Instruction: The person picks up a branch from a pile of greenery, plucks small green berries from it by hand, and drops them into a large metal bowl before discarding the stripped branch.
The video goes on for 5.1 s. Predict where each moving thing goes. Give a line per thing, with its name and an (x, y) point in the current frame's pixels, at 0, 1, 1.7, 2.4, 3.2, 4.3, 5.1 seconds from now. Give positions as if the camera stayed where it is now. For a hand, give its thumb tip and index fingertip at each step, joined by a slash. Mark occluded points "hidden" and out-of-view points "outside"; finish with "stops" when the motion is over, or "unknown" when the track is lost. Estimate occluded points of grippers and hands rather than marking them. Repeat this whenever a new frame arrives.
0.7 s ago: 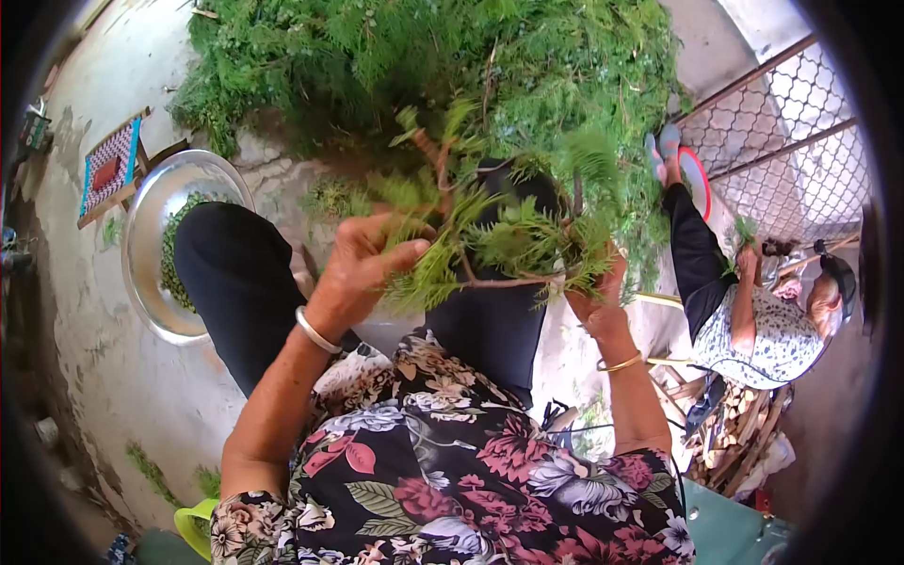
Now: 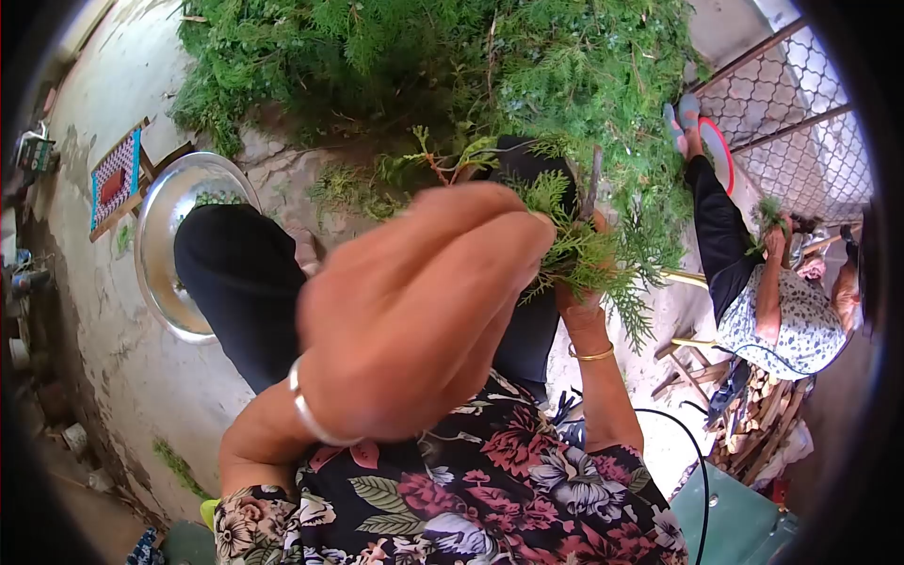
leafy green cypress branch: (551, 226) (534, 229) (542, 234) (542, 235) (528, 226) (586, 201) (617, 184)
left hand: (497, 236)/(516, 199) (522, 220)/(512, 218) (513, 186)/(519, 189) (520, 230)/(502, 223) (503, 274)/(496, 257) (499, 243)/(484, 229) (273, 256)/(280, 249)
right hand: (554, 251)/(591, 215) (551, 246)/(560, 221) (573, 249)/(573, 222) (554, 249)/(564, 225) (559, 246)/(565, 228) (617, 244)/(608, 212) (648, 238)/(625, 209)

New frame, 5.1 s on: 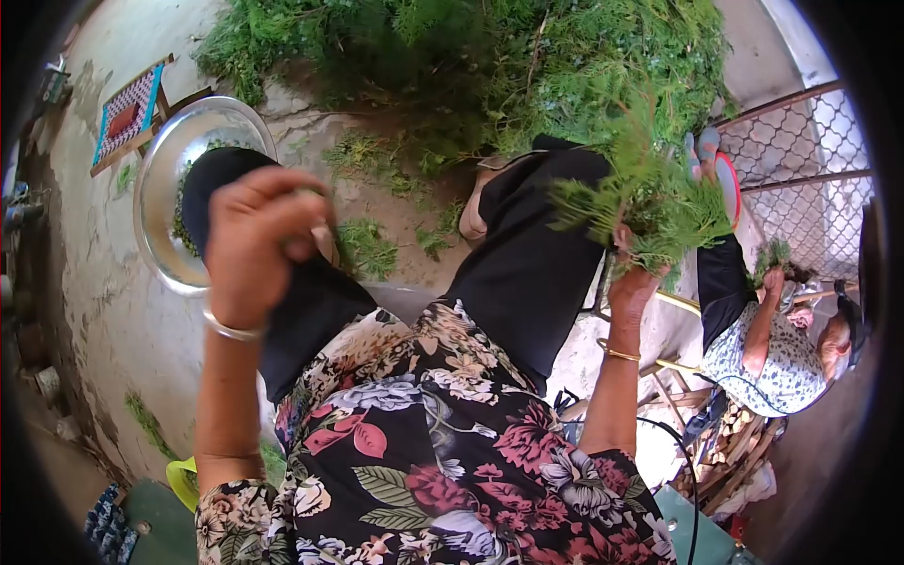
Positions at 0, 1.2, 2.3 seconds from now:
leafy green cypress branch: (646, 198) (846, 166) (472, 75)
left hand: (313, 202)/(321, 197) (505, 114)/(522, 147) (425, 149)/(427, 130)
right hand: (668, 253)/(648, 223) (819, 192)/(812, 116) (471, 130)/(463, 112)

